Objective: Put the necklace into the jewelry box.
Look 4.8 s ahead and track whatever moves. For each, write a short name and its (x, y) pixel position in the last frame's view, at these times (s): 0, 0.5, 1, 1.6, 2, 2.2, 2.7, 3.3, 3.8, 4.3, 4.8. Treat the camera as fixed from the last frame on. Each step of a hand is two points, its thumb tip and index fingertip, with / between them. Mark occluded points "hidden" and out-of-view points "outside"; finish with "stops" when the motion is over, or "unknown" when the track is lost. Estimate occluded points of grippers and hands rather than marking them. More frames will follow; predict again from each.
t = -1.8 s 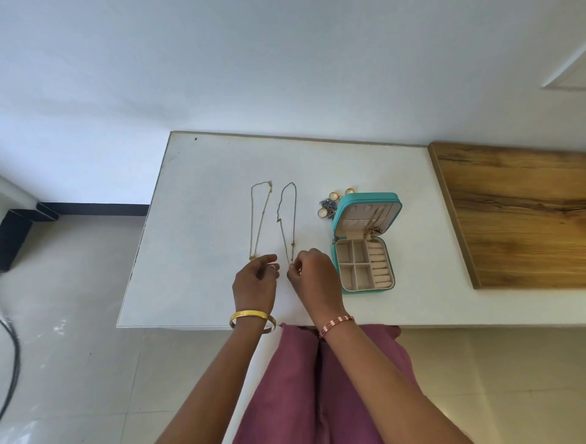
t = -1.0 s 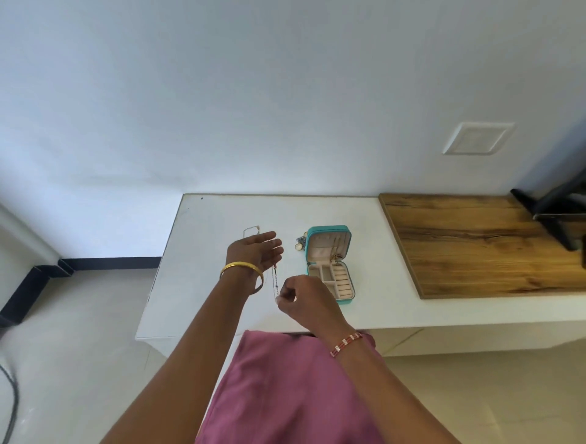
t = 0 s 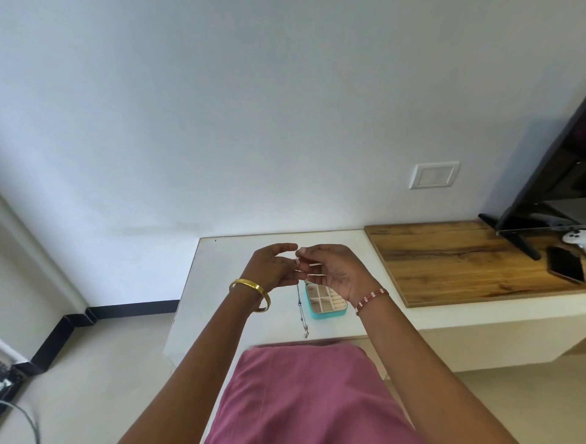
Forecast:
thin chain necklace with small dark pendant: (299, 298) (298, 293) (300, 297) (293, 300) (297, 287) (294, 290) (294, 280) (295, 274) (311, 262) (298, 248) (306, 249)
left hand: (296, 264)/(299, 248) (289, 263)/(296, 251) (295, 267)/(302, 270) (291, 269)/(296, 268) (285, 270)/(291, 269) (286, 268)/(293, 266) (284, 270)/(290, 269) (287, 263)/(293, 266) (283, 267)/(293, 273) (280, 264)/(290, 264) (287, 264)/(308, 260)
right hand: (297, 253)/(298, 256) (305, 247)/(307, 255) (300, 252)/(303, 262) (294, 275)/(299, 275) (303, 263)/(302, 269) (293, 263)/(296, 281) (295, 271)/(300, 272) (300, 270)/(299, 278) (319, 238)/(332, 251) (316, 217)/(316, 227) (314, 208)/(302, 205)

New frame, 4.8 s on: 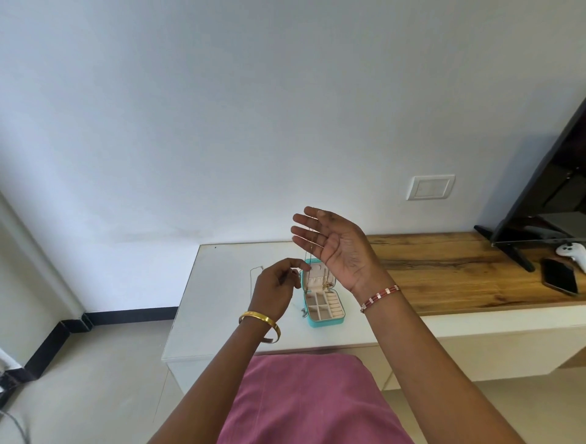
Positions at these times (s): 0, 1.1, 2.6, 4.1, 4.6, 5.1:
thin chain necklace with small dark pendant: (306, 256) (293, 286) (298, 282) (302, 258) (315, 275) (319, 271)
left hand: (287, 271)/(307, 267) (287, 255)/(299, 265) (282, 249)/(285, 272) (288, 267)/(295, 272) (297, 284)/(302, 283) (308, 286)/(318, 288)
right hand: (314, 216)/(303, 213) (298, 263)/(290, 266) (292, 259)/(294, 273) (316, 249)/(313, 250) (325, 254)/(323, 254) (328, 260)/(325, 256)

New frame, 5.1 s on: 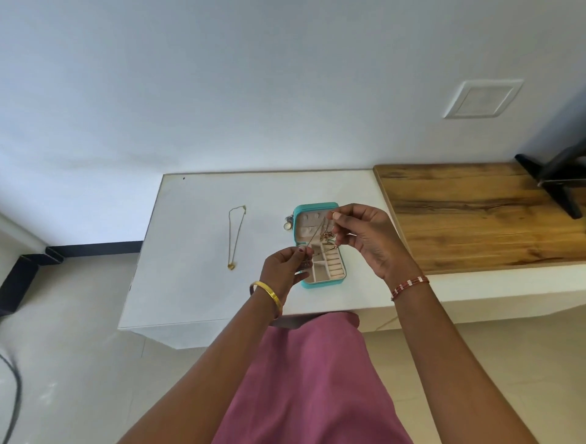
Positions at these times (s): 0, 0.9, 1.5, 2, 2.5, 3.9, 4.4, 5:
thin chain necklace with small dark pendant: (318, 233) (298, 227) (301, 221) (305, 226) (307, 234) stops
left hand: (301, 249)/(315, 251) (295, 230)/(294, 213) (293, 232)/(294, 213) (292, 234)/(294, 215) (291, 233)/(292, 217) (294, 247)/(291, 233) stops
right hand: (332, 218)/(328, 216) (299, 220)/(295, 220) (304, 215)/(303, 215) (313, 216)/(314, 213) (322, 231)/(321, 226) (314, 236)/(314, 233) (310, 242)/(314, 246) (316, 236)/(314, 235)

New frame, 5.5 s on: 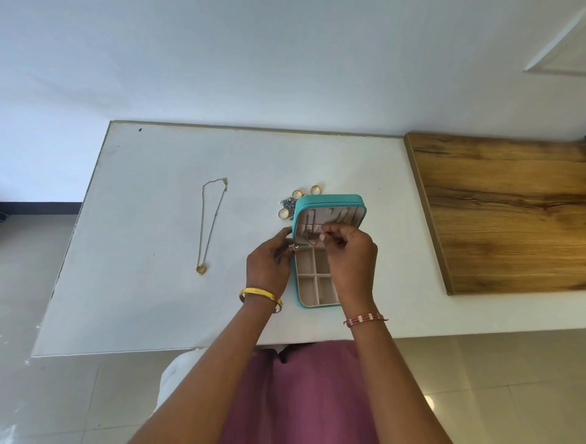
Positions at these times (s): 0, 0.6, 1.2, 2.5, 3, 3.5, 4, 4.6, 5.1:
gold necklace with heart pendant: (210, 224) (210, 224) (210, 224) (208, 298) (243, 348) (260, 327) (256, 342) (255, 347) (255, 370)
left hand: (291, 247)/(286, 226) (279, 243)/(282, 223) (160, 260)/(172, 244) (183, 270)/(207, 257) (238, 389)/(272, 437) (195, 395)/(235, 427) (195, 422)/(222, 418) (170, 412)/(218, 401) (205, 409)/(240, 393)
right hand: (325, 234)/(322, 226) (315, 243)/(310, 238) (198, 263)/(213, 252) (196, 368)/(204, 387) (266, 374)/(206, 370) outside outside outside outside

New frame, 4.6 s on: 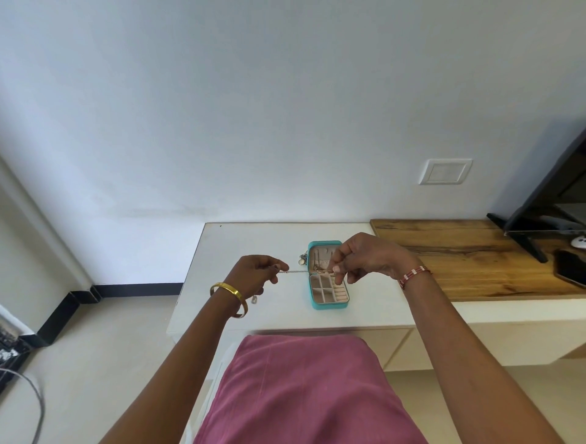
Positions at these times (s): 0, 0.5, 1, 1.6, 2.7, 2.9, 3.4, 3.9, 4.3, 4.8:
gold necklace with heart pendant: (295, 272) (295, 278) (315, 273) (299, 253) (299, 246) (303, 240) (303, 241) (304, 263) stops
left hand: (275, 264)/(287, 266) (281, 276)/(291, 277) (308, 263)/(309, 264) (295, 247)/(298, 265) (294, 245)/(300, 239) (307, 241)/(316, 237) (304, 238)/(316, 248) (304, 237)/(318, 245) (300, 238)/(314, 240) (296, 240)/(308, 237)
right hand: (334, 272)/(332, 272) (309, 250)/(320, 254) (302, 251)/(315, 255) (313, 229)/(316, 241) (310, 221)/(310, 212) (308, 219)/(302, 214) (326, 233)/(314, 218) (310, 257)/(301, 244) (310, 254)/(306, 250) (310, 254)/(303, 249)

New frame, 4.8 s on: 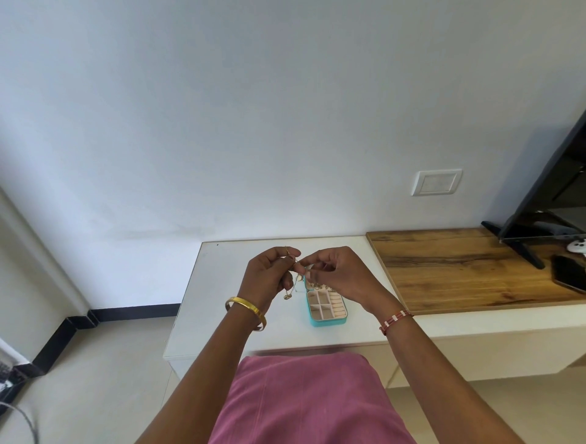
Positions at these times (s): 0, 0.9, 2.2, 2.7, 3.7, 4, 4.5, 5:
gold necklace with heart pendant: (298, 279) (297, 289) (295, 276) (290, 274) (313, 276) (317, 282) (318, 278) (315, 276)
left hand: (289, 259)/(300, 256) (289, 264)/(295, 269) (281, 268)/(284, 283) (277, 260)/(276, 276) (302, 277)/(311, 280) (308, 285)/(317, 285) (303, 287)/(308, 279) (307, 271)/(305, 260)
right hand: (303, 273)/(296, 267) (303, 267)/(301, 274) (303, 256)/(313, 271) (307, 257)/(302, 260) (319, 263)/(317, 263) (326, 273)/(323, 270) (324, 268)/(323, 268) (316, 268)/(316, 267)

